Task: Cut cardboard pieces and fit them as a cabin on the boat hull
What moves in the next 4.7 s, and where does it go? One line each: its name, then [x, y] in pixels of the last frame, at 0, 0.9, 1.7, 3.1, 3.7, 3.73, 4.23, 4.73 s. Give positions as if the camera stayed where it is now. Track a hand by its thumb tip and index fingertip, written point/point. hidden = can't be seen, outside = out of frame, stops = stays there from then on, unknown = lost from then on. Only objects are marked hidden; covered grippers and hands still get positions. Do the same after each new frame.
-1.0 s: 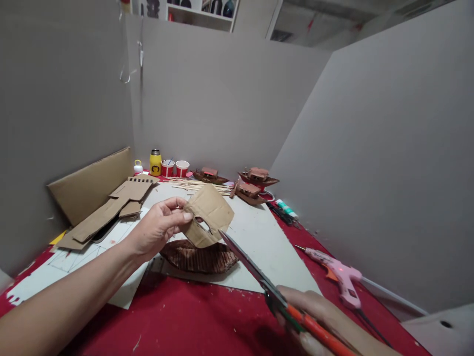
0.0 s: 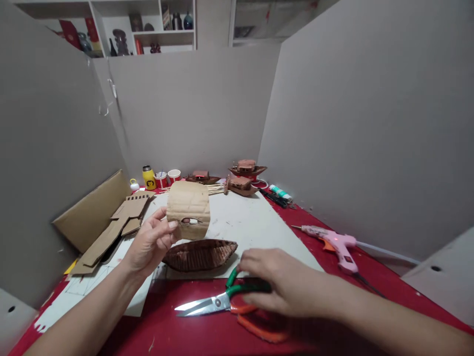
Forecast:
curved cardboard piece with window cutout: [188, 210] [227, 252] [202, 243] [207, 251] [206, 252] [206, 252] [207, 250] [206, 239]
left hand: [181, 223]/[179, 209] [237, 266]/[222, 236] [196, 258]/[192, 263] [204, 274]/[202, 271] [199, 274]/[202, 272] [199, 274]/[202, 272] [200, 269]/[202, 264] [198, 245]/[199, 244]
right hand: [244, 279]/[238, 266] [234, 239]/[221, 241] [213, 237]/[206, 239] [215, 241]/[213, 241] [212, 242]/[211, 243] [212, 243]/[211, 243] [212, 243]/[210, 244] [209, 229]/[204, 229]

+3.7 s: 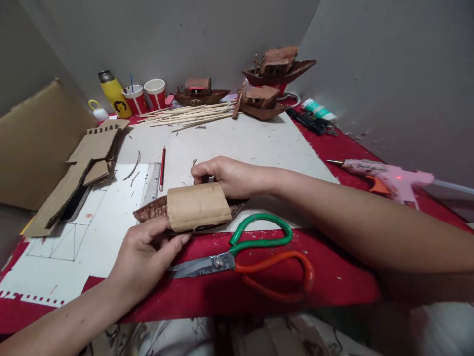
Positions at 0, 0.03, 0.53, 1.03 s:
left hand: [188, 238]/[191, 233] [187, 237]/[191, 233] [188, 236]/[191, 226] [174, 227]/[180, 216]
right hand: [206, 192]/[205, 194] [206, 192]/[205, 194] [207, 192]/[204, 195] [202, 179]/[193, 179]

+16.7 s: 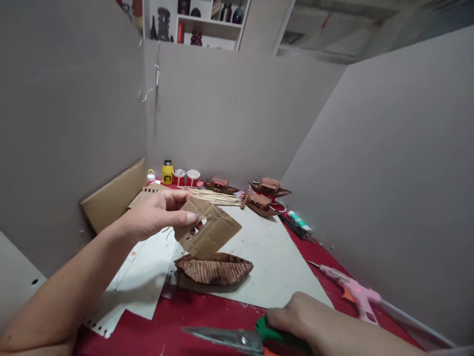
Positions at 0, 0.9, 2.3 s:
curved cardboard piece with window cutout: [208, 227] [210, 199] [226, 207]
scissors with green and orange handles: [257, 342] [252, 262] [252, 255]
left hand: [202, 220]/[204, 214] [203, 204]/[186, 196] [221, 219]/[210, 217]
right hand: outside/[282, 355] [257, 287]/[267, 292] [255, 271]/[273, 276]

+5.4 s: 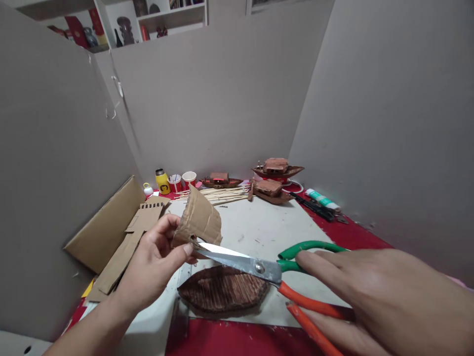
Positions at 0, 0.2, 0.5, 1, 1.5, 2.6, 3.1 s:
curved cardboard piece with window cutout: [199, 221] [200, 226] [202, 230] [200, 235] [205, 236] [222, 254] [226, 250]
scissors with green and orange handles: [276, 271] [279, 276] [282, 281] [285, 284] [284, 283] [304, 295] [300, 294]
left hand: [197, 243]/[191, 232] [196, 244]/[188, 234] [196, 244]/[185, 231] [198, 246]/[182, 236] [206, 248]/[187, 241] [215, 264]/[219, 256] [221, 268]/[218, 256]
right hand: [299, 294]/[316, 293] [301, 298]/[322, 300] [301, 307]/[319, 306] [300, 307]/[322, 315] [296, 303]/[317, 309] [317, 314]/[354, 330] [313, 310]/[342, 323]

